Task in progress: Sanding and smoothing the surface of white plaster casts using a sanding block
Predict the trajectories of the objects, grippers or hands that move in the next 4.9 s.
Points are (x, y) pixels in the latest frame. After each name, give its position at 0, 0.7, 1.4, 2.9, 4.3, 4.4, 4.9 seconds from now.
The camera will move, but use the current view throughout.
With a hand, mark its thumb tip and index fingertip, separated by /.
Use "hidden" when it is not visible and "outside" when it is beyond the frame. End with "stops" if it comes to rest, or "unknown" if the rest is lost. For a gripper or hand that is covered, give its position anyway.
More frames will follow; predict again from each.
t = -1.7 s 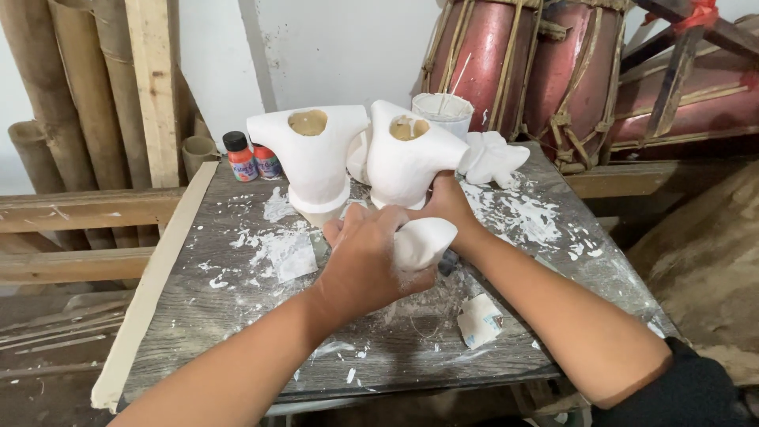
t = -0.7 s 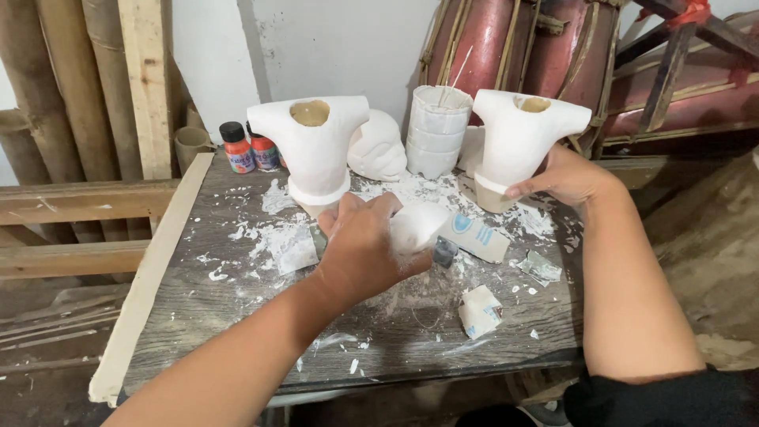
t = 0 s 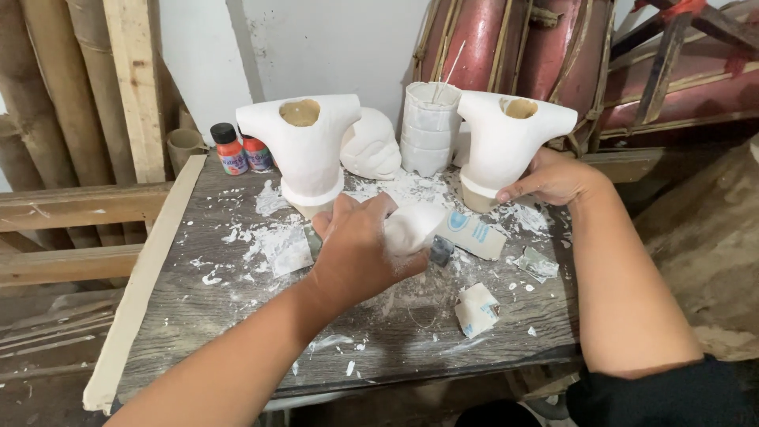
white plaster torso cast: (504, 145) (508, 152) (509, 150) (509, 150) (496, 181) (492, 195) (491, 204)
right hand: (502, 212)/(486, 157) (512, 212)/(504, 188) (514, 217)/(533, 219) (428, 259)/(436, 236) (517, 231)/(513, 165) (500, 229)/(506, 145) (459, 177)/(465, 146)

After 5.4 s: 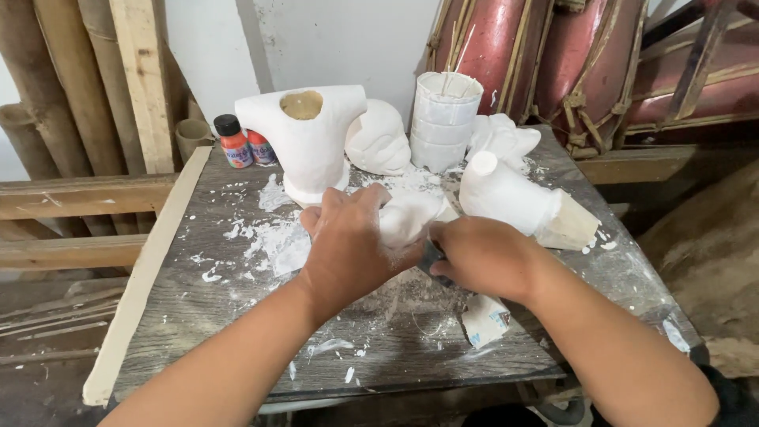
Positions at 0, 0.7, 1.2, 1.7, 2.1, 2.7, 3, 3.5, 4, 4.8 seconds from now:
dark gray sanding block: (433, 259) (414, 202) (419, 195) (422, 196) (421, 196) (422, 195) (424, 191) (415, 209) (421, 190) (420, 196)
right hand: (436, 261)/(450, 256) (410, 197)/(416, 180) (417, 185)/(420, 186) (417, 188)/(420, 178) (422, 188)/(425, 181) (421, 187)/(429, 186) (423, 177)/(435, 184) (406, 196)/(405, 189) (434, 182)/(430, 188) (430, 184)/(434, 194)

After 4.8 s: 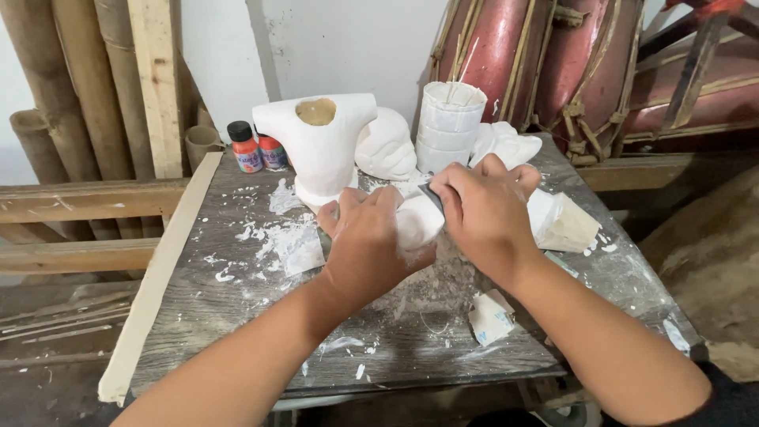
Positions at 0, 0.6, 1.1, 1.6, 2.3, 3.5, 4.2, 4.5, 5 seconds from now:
small white plaster head cast: (416, 223) (420, 231) (423, 233) (428, 236) (426, 233) (410, 216) stops
dark gray sanding block: (432, 196) (428, 205) (425, 209) (434, 207) (452, 192) (455, 170) (432, 189) stops
left hand: (429, 246)/(396, 218) (434, 251)/(403, 218) (435, 259)/(394, 176) (429, 265)/(398, 180) (436, 265)/(396, 179) (439, 242)/(392, 196) (428, 234)/(380, 190) (430, 239)/(381, 191) (433, 240)/(386, 189)
right hand: (440, 185)/(444, 194) (433, 197)/(436, 211) (431, 200)/(436, 213) (443, 197)/(447, 208) (458, 184)/(464, 172) (464, 166)/(452, 159) (452, 206)/(428, 194) (447, 206)/(426, 198) (442, 195)/(428, 187)

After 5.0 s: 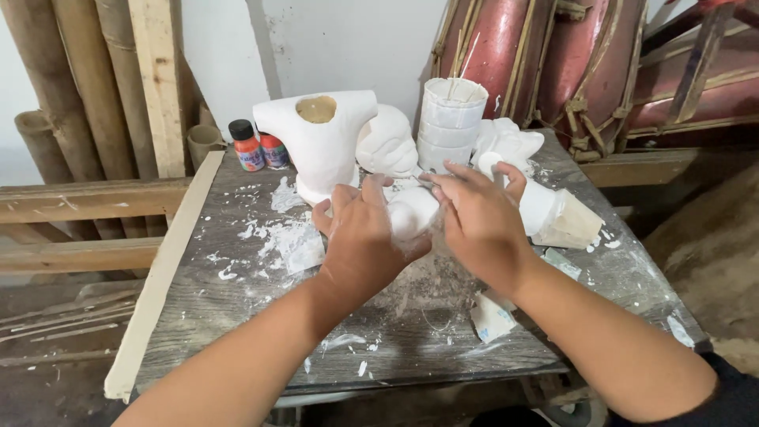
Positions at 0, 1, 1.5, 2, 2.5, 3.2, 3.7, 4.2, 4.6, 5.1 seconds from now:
small white plaster head cast: (409, 216) (413, 217) (409, 221) (408, 226) (409, 230) (414, 232) (413, 232) (410, 223) (410, 220) (405, 230)
dark gray sanding block: (428, 185) (434, 185) (413, 196) (407, 202) (406, 205) (405, 210) (405, 207) (418, 197) (425, 194) (421, 208)
left hand: (434, 237)/(386, 187) (434, 238)/(391, 186) (434, 237)/(391, 186) (436, 242)/(392, 189) (434, 247)/(394, 189) (426, 238)/(384, 178) (418, 247)/(381, 179) (431, 235)/(375, 175) (432, 242)/(374, 176) (417, 231)/(373, 178)
right hand: (442, 192)/(428, 184) (440, 193)/(433, 188) (426, 209)/(415, 204) (427, 212)/(410, 203) (420, 213)/(407, 206) (429, 212)/(400, 211) (428, 210)/(402, 207) (440, 210)/(412, 198) (447, 212)/(415, 194) (446, 231)/(413, 215)

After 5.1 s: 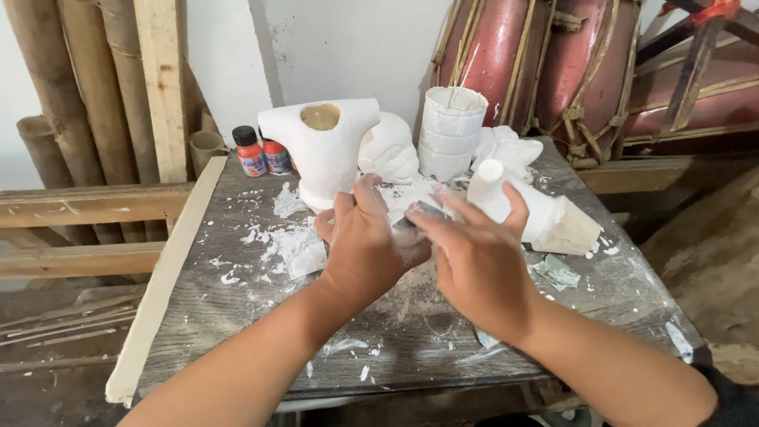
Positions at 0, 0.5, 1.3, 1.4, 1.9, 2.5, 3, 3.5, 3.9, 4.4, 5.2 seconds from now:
dark gray sanding block: (422, 213) (415, 228) (406, 233) (421, 209) (418, 216) (427, 196) (421, 208) (430, 189) (417, 206) (420, 208) (436, 194)
left hand: (418, 236)/(375, 183) (431, 243)/(374, 179) (421, 239)/(373, 183) (434, 247)/(372, 185) (434, 244)/(371, 182) (428, 246)/(376, 186) (425, 243)/(381, 184) (434, 251)/(384, 183) (430, 252)/(389, 186) (418, 261)/(398, 193) (435, 251)/(388, 187)
right hand: (447, 236)/(414, 220) (439, 252)/(405, 230) (437, 257)/(401, 230) (435, 229)/(412, 204) (430, 243)/(403, 216) (455, 218)/(425, 192) (430, 226)/(405, 210) (440, 206)/(426, 194) (433, 220)/(414, 210) (439, 226)/(413, 210) (452, 213)/(432, 202)

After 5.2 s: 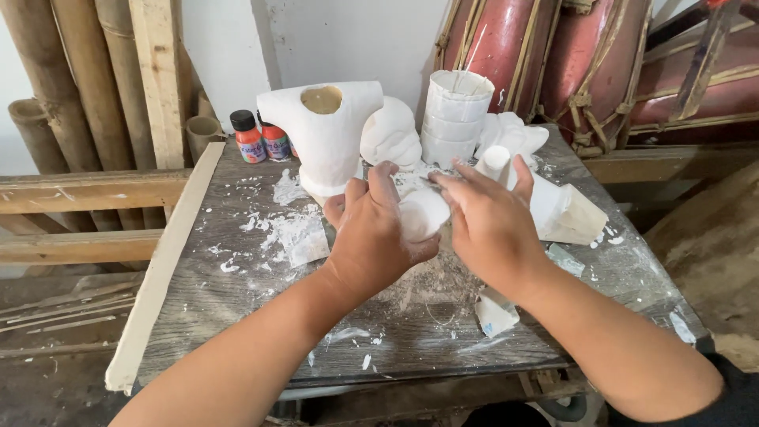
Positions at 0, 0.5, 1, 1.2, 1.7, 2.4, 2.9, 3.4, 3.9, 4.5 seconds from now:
dark gray sanding block: (440, 181) (438, 183) (426, 195) (428, 196) (441, 180) (425, 199) (427, 193) (442, 178) (434, 183) (440, 178)
left hand: (438, 240)/(391, 174) (442, 242)/(391, 174) (433, 239)/(391, 174) (438, 235)/(392, 170) (439, 243)/(383, 165) (434, 236)/(383, 169) (429, 256)/(381, 172) (441, 246)/(384, 168) (442, 244)/(384, 168) (433, 234)/(386, 174)
right hand: (457, 201)/(436, 190) (454, 198)/(434, 186) (443, 214)/(416, 195) (444, 220)/(416, 202) (455, 214)/(430, 183) (439, 226)/(412, 208) (446, 218)/(416, 199) (463, 209)/(437, 175) (458, 209)/(424, 179) (456, 200)/(434, 179)

